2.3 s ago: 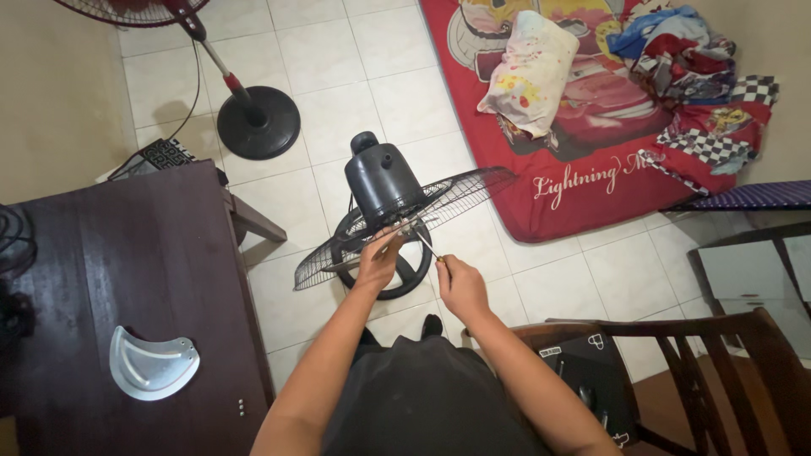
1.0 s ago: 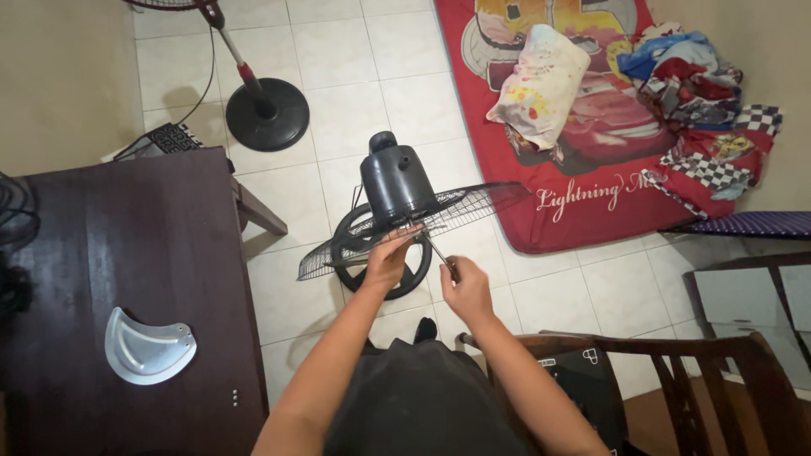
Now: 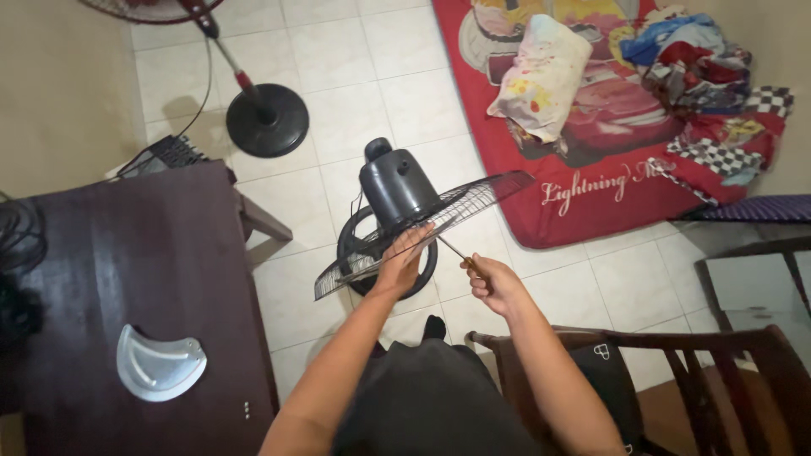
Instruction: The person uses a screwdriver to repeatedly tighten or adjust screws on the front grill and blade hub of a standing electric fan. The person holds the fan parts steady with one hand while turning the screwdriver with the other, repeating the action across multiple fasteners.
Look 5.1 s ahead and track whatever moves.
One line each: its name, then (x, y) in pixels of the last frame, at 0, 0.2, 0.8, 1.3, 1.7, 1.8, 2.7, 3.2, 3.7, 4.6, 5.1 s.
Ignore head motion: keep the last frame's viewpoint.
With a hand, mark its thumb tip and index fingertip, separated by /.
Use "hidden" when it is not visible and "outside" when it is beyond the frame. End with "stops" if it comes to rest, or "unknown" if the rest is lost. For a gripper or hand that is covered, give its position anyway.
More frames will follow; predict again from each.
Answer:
right hand: (476, 255)/(467, 267) (470, 259)/(461, 270) (459, 268)/(464, 271) (467, 263)/(468, 262) (470, 266)/(462, 268) (471, 266)/(454, 278) (453, 270)/(459, 270) (454, 272)/(457, 269) (460, 270)/(458, 267) (451, 272)/(462, 263) (454, 273)/(458, 273)

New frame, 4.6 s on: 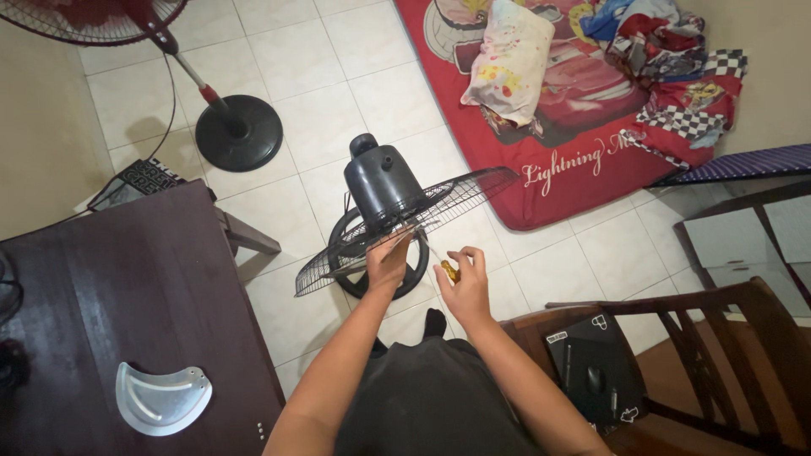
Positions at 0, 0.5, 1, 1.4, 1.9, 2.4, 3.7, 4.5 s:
left hand: (408, 235)/(409, 226) (410, 234)/(412, 228) (407, 235)/(408, 227) (410, 236)/(413, 229) (410, 236)/(412, 229) (404, 234)/(407, 228) (402, 240)/(409, 231) (418, 254)/(427, 238)
right hand: (440, 269)/(450, 259) (443, 270)/(447, 269) (448, 263)/(442, 274) (444, 269)/(446, 271) (434, 271)/(448, 254) (443, 256)/(436, 254) (433, 264)/(433, 263) (449, 267)/(447, 251)

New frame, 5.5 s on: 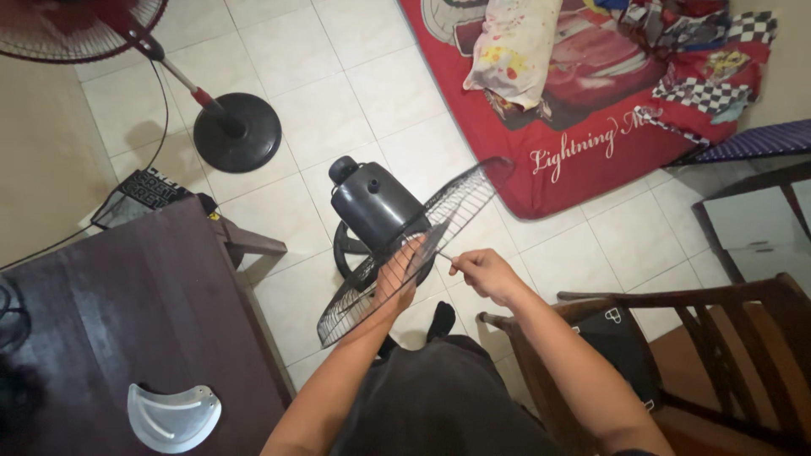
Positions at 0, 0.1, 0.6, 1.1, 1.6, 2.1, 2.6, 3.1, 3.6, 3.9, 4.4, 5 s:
yellow-handled screwdriver: (454, 261) (452, 262) (458, 266) (450, 269) (446, 271) (455, 272) (449, 273) (451, 278) (445, 273) (449, 275) (440, 267) (441, 268)
right hand: (456, 262)/(455, 276) (450, 260)/(450, 275) (462, 263)/(461, 271) (465, 268)/(450, 282) (457, 273)/(454, 287) (456, 281)/(460, 274) (453, 280)/(451, 279) (453, 285)/(457, 279) (454, 272)/(443, 278) (448, 278)/(451, 280) (440, 268)/(435, 270) (444, 268)/(439, 278)

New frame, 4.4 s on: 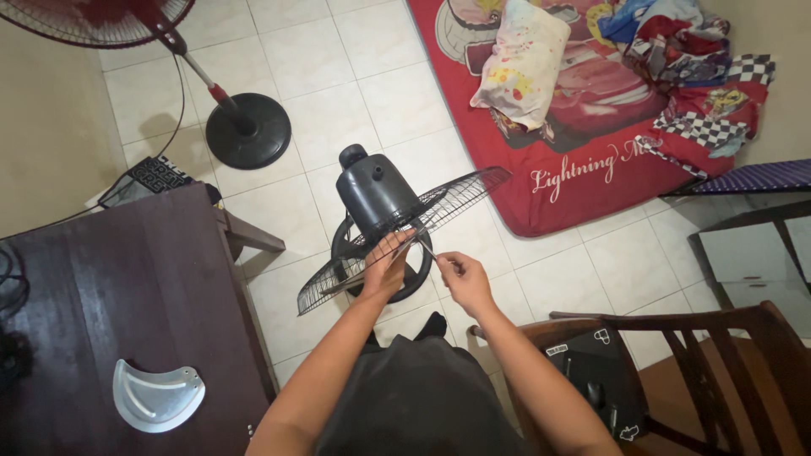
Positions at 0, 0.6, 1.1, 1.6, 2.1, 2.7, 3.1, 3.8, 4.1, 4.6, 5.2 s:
right hand: (440, 261)/(436, 264) (445, 262)/(439, 272) (444, 256)/(442, 268) (450, 270)/(442, 281) (448, 272)/(442, 285) (452, 273)/(443, 280) (445, 278)/(448, 280) (444, 277)/(443, 276) (444, 272)/(453, 270) (451, 268)/(452, 271) (456, 274)/(464, 270)

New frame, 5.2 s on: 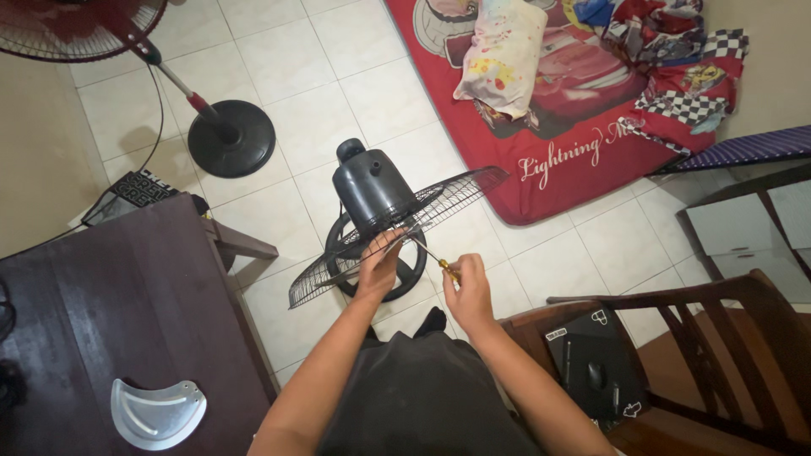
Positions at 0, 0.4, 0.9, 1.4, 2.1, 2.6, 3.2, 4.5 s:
right hand: (447, 272)/(455, 267) (443, 272)/(442, 268) (442, 267)/(443, 263) (432, 270)/(430, 255) (435, 260)/(429, 259) (435, 267)/(434, 255) (431, 262)/(431, 263) (439, 260)/(438, 279)

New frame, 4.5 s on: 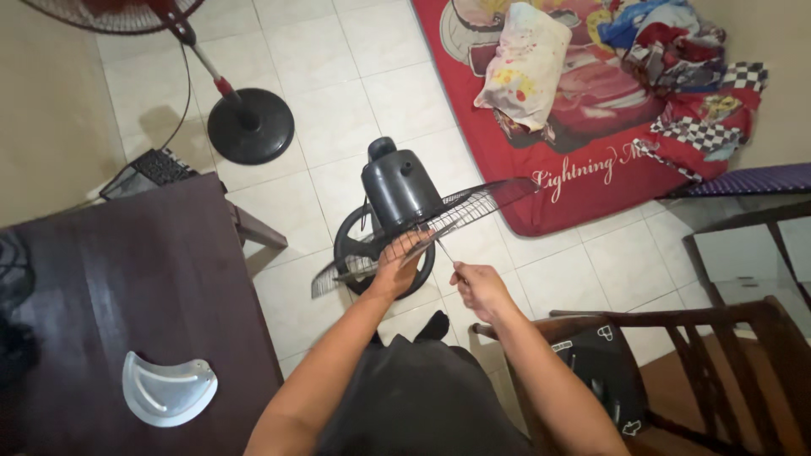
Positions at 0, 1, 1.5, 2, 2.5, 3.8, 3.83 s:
yellow-handled screwdriver: (455, 263) (463, 261) (437, 268) (432, 270) (427, 274) (335, 306) (324, 319)
black standing fan with wire grill: (411, 219) (411, 219) (402, 215) (394, 218) (398, 219) (365, 244) (365, 244)
left hand: (420, 247)/(433, 235) (422, 245)/(427, 234) (402, 247)/(399, 241) (399, 244)/(394, 240) (399, 243)/(395, 238) (302, 363)/(299, 355) (294, 371)/(288, 364)
right hand: (457, 263)/(454, 281) (464, 271)/(466, 260) (440, 276)/(440, 277) (426, 277)/(436, 275) (429, 280)/(429, 281) (333, 305)/(324, 305) (324, 319)/(316, 319)

